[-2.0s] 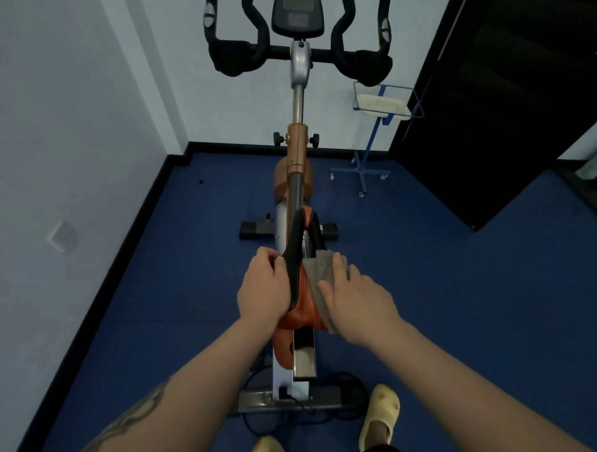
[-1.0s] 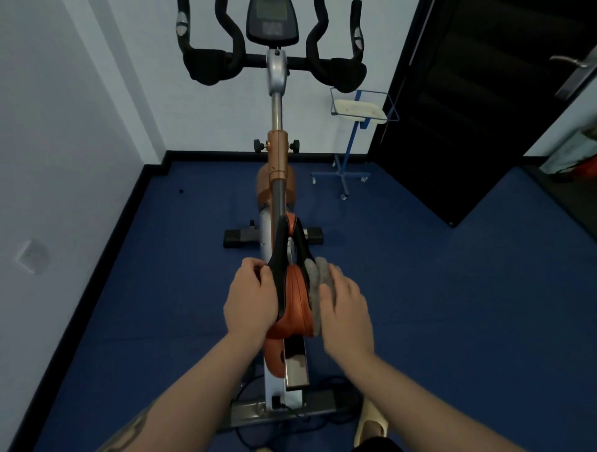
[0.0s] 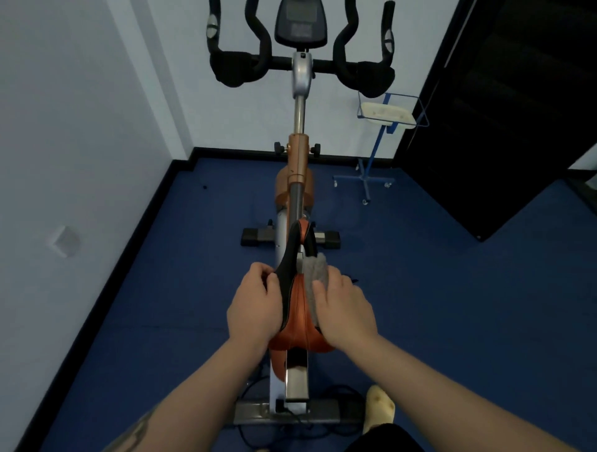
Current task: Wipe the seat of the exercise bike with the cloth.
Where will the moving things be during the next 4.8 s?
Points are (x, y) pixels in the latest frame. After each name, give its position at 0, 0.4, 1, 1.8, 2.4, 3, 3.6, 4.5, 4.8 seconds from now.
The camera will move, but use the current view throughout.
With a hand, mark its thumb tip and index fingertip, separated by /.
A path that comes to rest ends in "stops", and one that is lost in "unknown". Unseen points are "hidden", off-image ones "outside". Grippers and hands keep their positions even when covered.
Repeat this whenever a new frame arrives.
gray cloth: (315, 277) (312, 266) (304, 246) (304, 248) (296, 227) (292, 242) (284, 268) (266, 297) (244, 325)
left hand: (268, 271)/(275, 273) (269, 271)/(276, 274) (261, 274)/(269, 289) (259, 281)/(268, 280) (279, 269)/(278, 274) (266, 274)/(271, 283) (264, 310)/(239, 324) (335, 297)/(253, 338) (336, 296)/(251, 336)
right hand: (318, 278)/(322, 272) (312, 264)/(323, 259) (301, 247)/(318, 237) (302, 250)/(316, 232) (294, 218)/(285, 221) (278, 237)/(283, 240) (263, 260)/(267, 265) (272, 296)/(239, 309) (225, 322)/(248, 328)

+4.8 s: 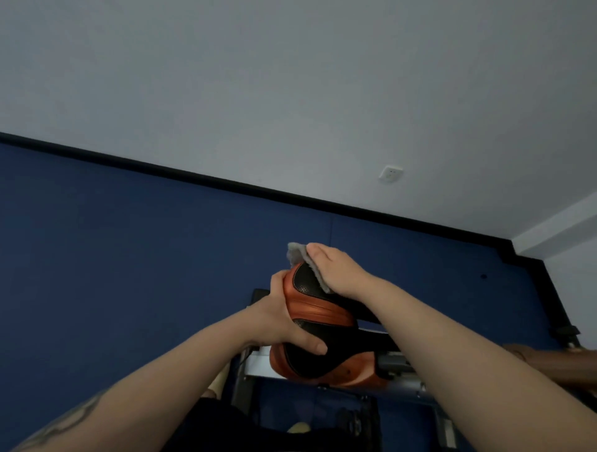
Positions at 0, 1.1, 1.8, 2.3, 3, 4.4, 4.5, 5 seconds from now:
gray cloth: (306, 260) (283, 266) (272, 277) (268, 292) (319, 265) (336, 319) (359, 312) (354, 331)
left hand: (324, 351)/(297, 268) (324, 349)/(294, 274) (326, 346)/(313, 318) (324, 346)/(313, 314) (327, 355)/(320, 257) (351, 277)/(354, 289) stops
right hand: (309, 242)/(303, 264) (291, 257)/(280, 262) (266, 258)/(268, 282) (262, 277)/(272, 299) (324, 271)/(317, 254) (343, 321)/(365, 303) (352, 318)/(383, 304) (351, 333)/(391, 348)

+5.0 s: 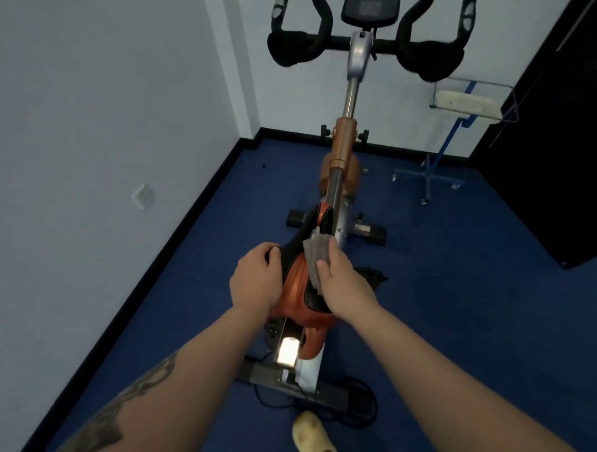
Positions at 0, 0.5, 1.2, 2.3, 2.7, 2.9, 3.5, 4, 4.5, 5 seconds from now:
gray cloth: (317, 255) (318, 279) (321, 306) (320, 251) (327, 259) (317, 285) (344, 279) (322, 250) (317, 251) (308, 264)
left hand: (272, 246)/(281, 246) (277, 248)/(282, 256) (278, 249)/(291, 250) (276, 247)/(289, 237) (277, 249)/(289, 239) (275, 248)/(287, 238) (274, 250)/(287, 239) (274, 248)/(288, 237) (271, 250)/(286, 243) (272, 249)/(287, 242)
right hand: (320, 256)/(332, 231) (319, 291)/(330, 261) (323, 306)/(356, 307) (308, 255)/(339, 237) (320, 258)/(345, 252) (298, 288)/(339, 275) (343, 279)/(346, 281) (312, 253)/(338, 249) (312, 261)/(332, 242) (302, 281)/(316, 252)

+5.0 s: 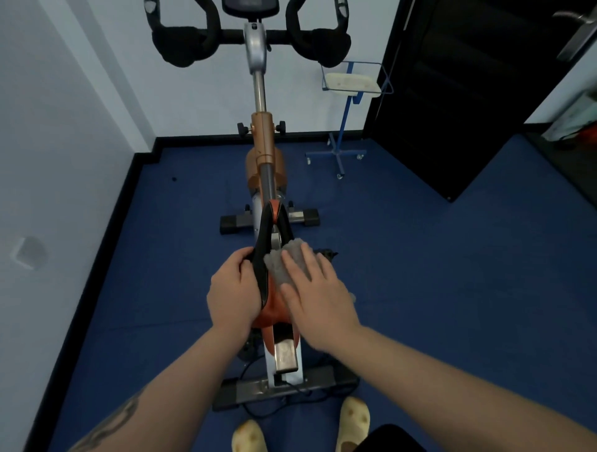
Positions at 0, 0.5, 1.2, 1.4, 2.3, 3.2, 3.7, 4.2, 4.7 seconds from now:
gray cloth: (285, 262) (282, 248) (279, 250) (281, 260) (285, 250) (260, 224) (280, 277) (269, 252) (253, 268)
left hand: (241, 259)/(253, 247) (242, 259)/(254, 247) (241, 260)/(252, 248) (241, 258)/(253, 246) (241, 262)/(253, 249) (221, 277)/(231, 266) (225, 288)/(239, 275) (232, 290)/(242, 275) (277, 325)/(251, 269)
right hand: (285, 280)/(287, 247) (281, 260)/(281, 233) (279, 264)/(280, 236) (279, 279)/(279, 247) (286, 261)/(299, 231) (254, 234)/(251, 232) (274, 309)/(262, 272) (257, 268)/(246, 245) (232, 277)/(220, 273)

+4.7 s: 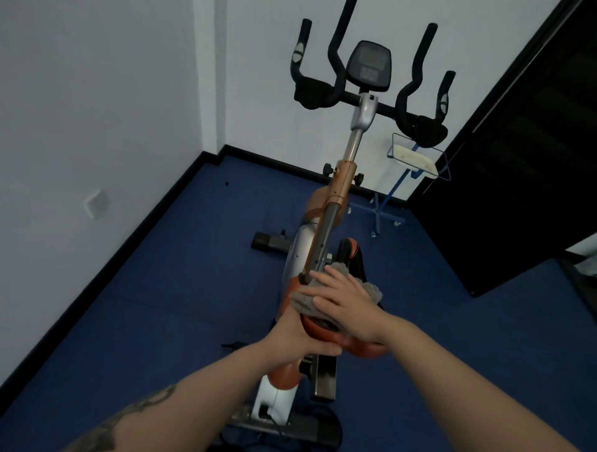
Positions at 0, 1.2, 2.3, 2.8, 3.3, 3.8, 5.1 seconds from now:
gray cloth: (331, 293) (361, 295) (356, 272) (325, 249) (326, 274) (301, 293) (368, 313)
left hand: (342, 351)/(325, 292) (336, 275)/(337, 261) (336, 276)/(335, 267) (334, 275)/(331, 268) (358, 315)/(322, 285) (350, 325)/(328, 310) (323, 273)/(332, 283)
right hand: (313, 293)/(298, 286) (364, 300)/(378, 282) (358, 272)/(363, 270) (334, 242)/(329, 246) (312, 282)/(304, 288) (295, 292)/(290, 292) (355, 340)/(360, 302)

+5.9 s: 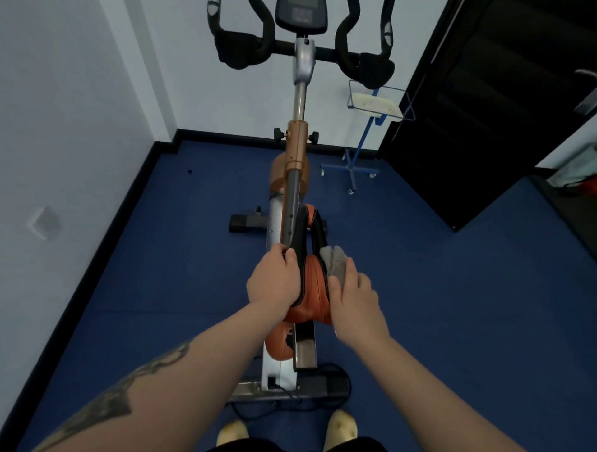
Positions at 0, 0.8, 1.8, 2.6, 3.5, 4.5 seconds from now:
gray cloth: (334, 263) (320, 250) (320, 262) (322, 260) (322, 255) (319, 249)
right hand: (332, 277)/(346, 256) (326, 256)/(335, 236) (325, 261)/(337, 246) (333, 256)/(334, 261) (336, 250)/(333, 265) (329, 246)/(331, 261)

